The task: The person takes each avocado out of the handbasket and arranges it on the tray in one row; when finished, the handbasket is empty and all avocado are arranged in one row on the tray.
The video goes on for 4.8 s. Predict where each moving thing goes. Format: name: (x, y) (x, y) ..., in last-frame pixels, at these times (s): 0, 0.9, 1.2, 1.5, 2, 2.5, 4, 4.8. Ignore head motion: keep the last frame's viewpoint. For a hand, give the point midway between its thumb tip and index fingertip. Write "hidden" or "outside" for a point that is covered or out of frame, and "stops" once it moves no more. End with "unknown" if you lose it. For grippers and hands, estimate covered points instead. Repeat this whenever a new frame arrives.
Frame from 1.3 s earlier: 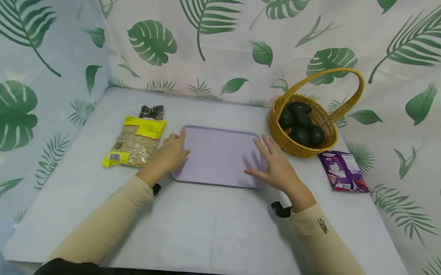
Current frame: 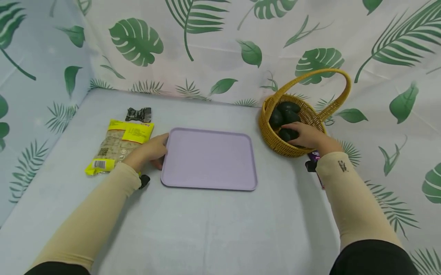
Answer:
dark green avocado: (288, 134) (292, 128) (292, 126) (281, 131) (248, 142) (216, 150) (170, 168) (171, 167)
right hand: (291, 135) (296, 126) (297, 125) (287, 130) (255, 140) (223, 149) (171, 166) (180, 162)

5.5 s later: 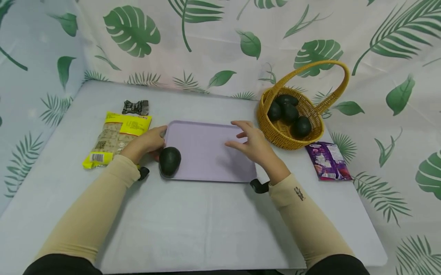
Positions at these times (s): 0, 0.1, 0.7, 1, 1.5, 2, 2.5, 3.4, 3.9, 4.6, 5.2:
dark green avocado: (300, 127) (300, 127) (300, 127) (302, 127) (300, 128) (302, 129) (305, 128) (305, 125) (286, 123) (240, 144) (204, 157)
right hand: (236, 133) (244, 130) (303, 115) (306, 122) (303, 126) (304, 126) (306, 124) (307, 120) (290, 122) (245, 144) (208, 159)

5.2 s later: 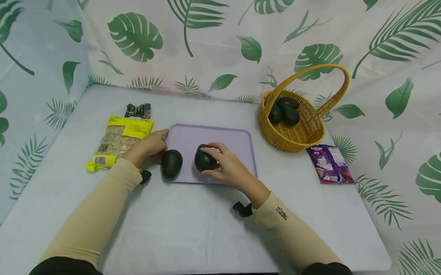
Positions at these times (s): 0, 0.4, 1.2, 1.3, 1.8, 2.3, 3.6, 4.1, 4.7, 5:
dark green avocado: (205, 159) (195, 165) (192, 167) stops
right hand: (209, 161) (198, 168) (194, 169) (194, 169) (195, 169) (211, 159) (287, 120) (294, 111) (281, 111) (277, 112)

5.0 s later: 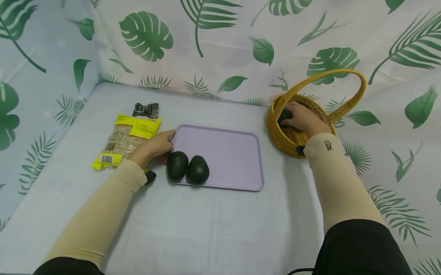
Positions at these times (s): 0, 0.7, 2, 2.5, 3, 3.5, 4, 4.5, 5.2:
dark green avocado: (285, 117) (285, 118) (286, 121) (293, 121) (293, 127) (273, 142) (241, 159) (223, 171) (220, 171)
right hand: (288, 116) (288, 118) (288, 120) (296, 120) (297, 126) (276, 143) (245, 162) (225, 173) (222, 173)

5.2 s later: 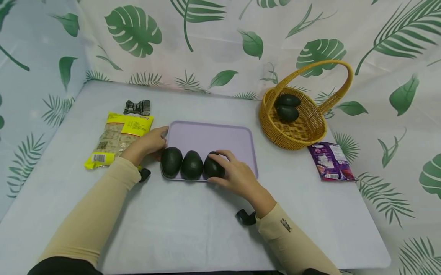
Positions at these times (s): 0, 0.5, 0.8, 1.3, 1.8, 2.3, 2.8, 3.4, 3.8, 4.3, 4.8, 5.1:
dark green avocado: (288, 101) (288, 101) (288, 101) (288, 101) (288, 101) (288, 101) (288, 101) (288, 101) (285, 100) (283, 101) stops
right hand: (216, 168) (218, 167) (218, 167) (229, 160) (256, 133) (283, 108) (302, 94) (300, 92) (294, 96) (286, 99) (278, 102) (279, 102)

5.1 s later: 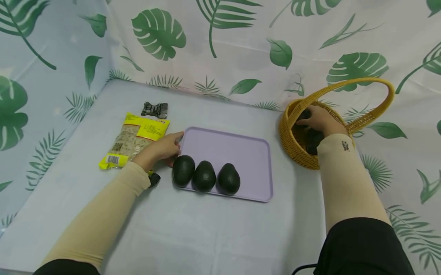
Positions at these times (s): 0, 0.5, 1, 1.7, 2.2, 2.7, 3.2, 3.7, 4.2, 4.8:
dark green avocado: (305, 115) (312, 117) (320, 125) (298, 150) (263, 177) (253, 184) stops
right hand: (304, 115) (315, 113) (322, 121) (303, 152) (270, 182) (259, 189) (259, 189) (266, 185) (287, 167) (322, 132)

